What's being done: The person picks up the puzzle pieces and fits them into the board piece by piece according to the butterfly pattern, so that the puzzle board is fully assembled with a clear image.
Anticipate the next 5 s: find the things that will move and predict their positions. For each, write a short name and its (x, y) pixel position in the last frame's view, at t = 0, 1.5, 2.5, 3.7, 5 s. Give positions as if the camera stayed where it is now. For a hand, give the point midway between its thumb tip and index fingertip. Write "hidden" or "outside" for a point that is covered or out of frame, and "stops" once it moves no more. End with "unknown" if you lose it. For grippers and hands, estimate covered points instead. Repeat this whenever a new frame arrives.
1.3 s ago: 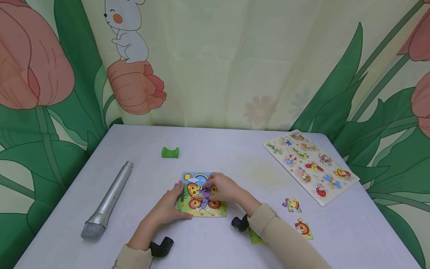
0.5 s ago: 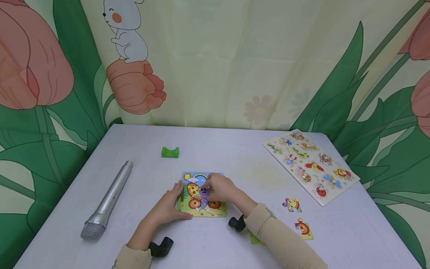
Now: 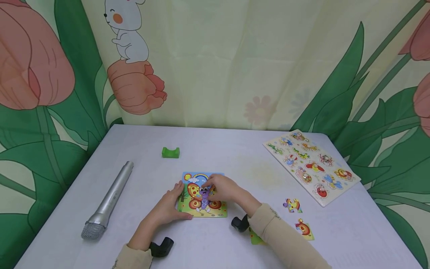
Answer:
yellow spotted wing puzzle piece: (293, 205) hidden (293, 203) (288, 203) (230, 192)
right hand: (206, 196) (254, 191) (289, 205) (294, 208) (235, 197)

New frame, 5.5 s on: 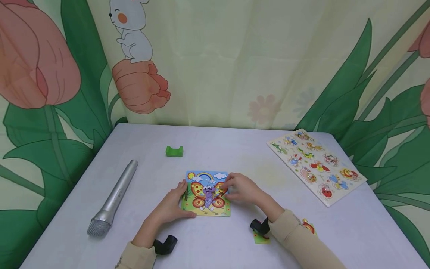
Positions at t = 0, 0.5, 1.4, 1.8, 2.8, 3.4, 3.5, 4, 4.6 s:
green corner puzzle piece: (261, 238) (261, 238) (261, 238) (261, 238) (261, 234) (260, 234) (260, 234) (247, 226) (223, 206)
right hand: (225, 195) (222, 197) (223, 197) (237, 199) (263, 235) (264, 238) (264, 238) (252, 229) (227, 210)

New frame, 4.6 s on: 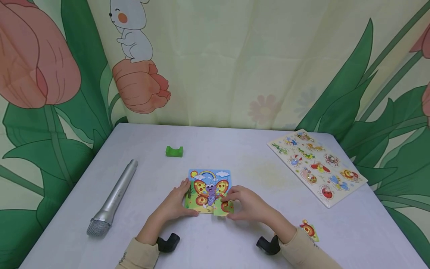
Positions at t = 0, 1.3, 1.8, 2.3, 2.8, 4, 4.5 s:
green corner puzzle piece: (222, 207) (195, 200) stops
right hand: (227, 211) (200, 205) (199, 206) (200, 205) (208, 202) (265, 209) (278, 221)

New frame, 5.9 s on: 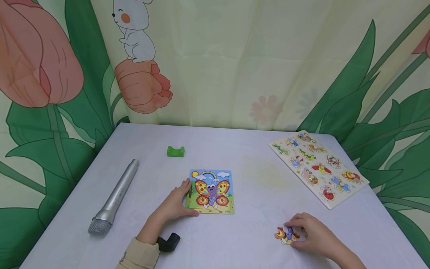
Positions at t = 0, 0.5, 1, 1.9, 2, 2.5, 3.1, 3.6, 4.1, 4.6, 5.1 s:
purple butterfly body puzzle piece: (287, 235) (280, 230) (261, 220) (220, 204) (216, 204) (211, 202) stops
right hand: (289, 239) (283, 234) (265, 224) (223, 209) (220, 207) (211, 205) (210, 205) (210, 205) (219, 201) (248, 203) (280, 212)

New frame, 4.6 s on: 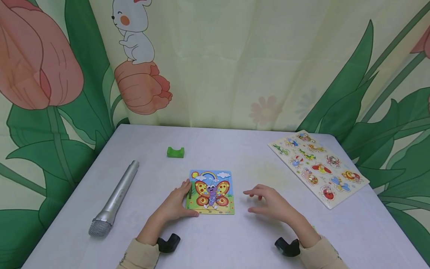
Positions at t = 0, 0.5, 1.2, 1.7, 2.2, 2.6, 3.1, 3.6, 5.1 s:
red wing corner puzzle piece: (310, 233) (310, 233) (310, 233) (310, 233) (308, 232) (295, 225) (266, 212) (237, 204) (222, 201)
right hand: (248, 204) (280, 212) (306, 233) (310, 235) (308, 234) (294, 227) (267, 215) (239, 208) (224, 207)

